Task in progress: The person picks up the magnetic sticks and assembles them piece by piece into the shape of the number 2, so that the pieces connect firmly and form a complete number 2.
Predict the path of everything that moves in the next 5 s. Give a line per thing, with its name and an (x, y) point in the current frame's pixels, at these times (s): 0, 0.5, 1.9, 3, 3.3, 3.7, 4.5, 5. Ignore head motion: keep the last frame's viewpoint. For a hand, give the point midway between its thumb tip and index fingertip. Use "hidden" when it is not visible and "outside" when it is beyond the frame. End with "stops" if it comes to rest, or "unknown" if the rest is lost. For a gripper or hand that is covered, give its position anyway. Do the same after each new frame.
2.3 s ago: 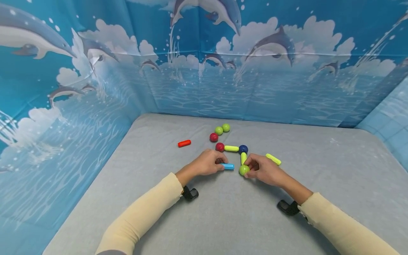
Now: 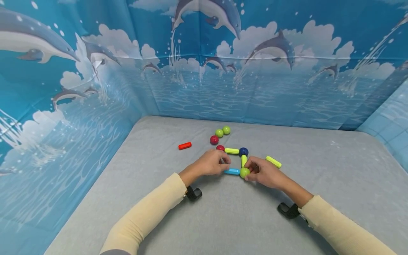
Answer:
red magnetic ball: (214, 140) (214, 140) (212, 139) (193, 158) (195, 164) (198, 167) (210, 169) (215, 166)
left hand: (235, 165) (218, 136) (219, 138) (200, 158) (202, 164) (205, 167) (217, 168) (222, 165)

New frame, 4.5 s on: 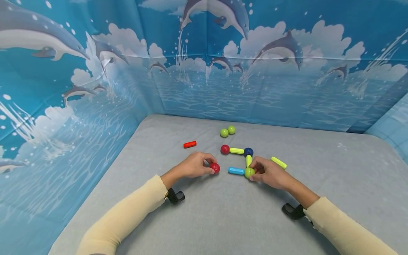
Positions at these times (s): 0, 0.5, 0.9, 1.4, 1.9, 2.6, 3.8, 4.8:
red magnetic ball: (215, 169) (220, 166) stops
left hand: (221, 168) (227, 165) (230, 166) (230, 166) (230, 167) (227, 152) (231, 130) (227, 136)

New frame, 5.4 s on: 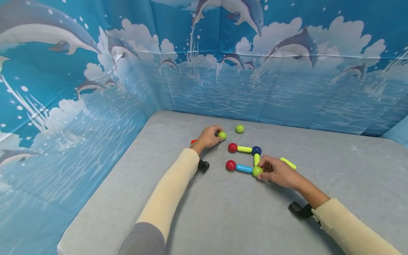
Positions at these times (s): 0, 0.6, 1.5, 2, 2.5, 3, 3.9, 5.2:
green magnetic ball: (222, 136) (204, 137) (212, 142) stops
red magnetic stick: (194, 142) (194, 142) (195, 144) (194, 147) (198, 148) (209, 162) (226, 175) (228, 175)
left hand: (229, 136) (210, 136) (201, 145) (202, 147) (207, 147) (218, 160) (234, 172) (229, 166)

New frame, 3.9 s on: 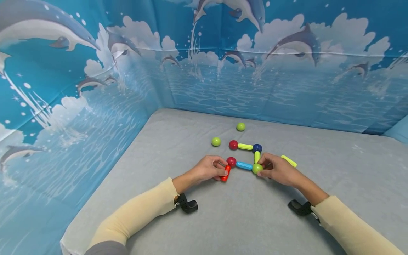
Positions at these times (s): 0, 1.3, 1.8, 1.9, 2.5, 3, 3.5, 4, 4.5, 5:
green magnetic ball: (216, 142) (216, 142) (216, 142) (216, 142) (216, 142) (216, 147) (213, 164) (217, 177) stops
left hand: (234, 170) (230, 164) (220, 135) (222, 136) (224, 143) (224, 147) (222, 166) (226, 179) stops
right hand: (264, 170) (263, 170) (262, 170) (262, 170) (263, 170) (263, 170) (263, 170) (261, 165) (238, 162) (237, 160)

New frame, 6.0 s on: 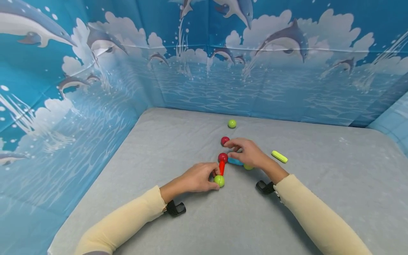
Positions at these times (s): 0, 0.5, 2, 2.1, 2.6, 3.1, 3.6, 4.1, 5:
yellow-green magnetic stick: (279, 157) hidden (280, 158) (281, 160) (283, 171) (264, 178) (243, 182) (238, 181) (234, 182)
right hand: (235, 150) (254, 145) (285, 159) (286, 160) (287, 172) (271, 180) (249, 184) (244, 183) (240, 184)

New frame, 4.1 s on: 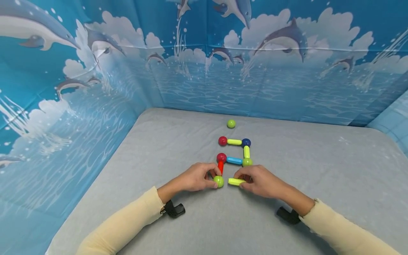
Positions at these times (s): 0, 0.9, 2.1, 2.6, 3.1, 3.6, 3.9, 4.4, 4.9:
green magnetic ball: (231, 124) (231, 124) (231, 124) (231, 124) (235, 129) (236, 131) (243, 125) (261, 138) (278, 168)
right hand: (243, 183) (240, 185) (252, 133) (244, 124) (239, 129) (241, 132) (246, 126) (264, 141) (283, 170)

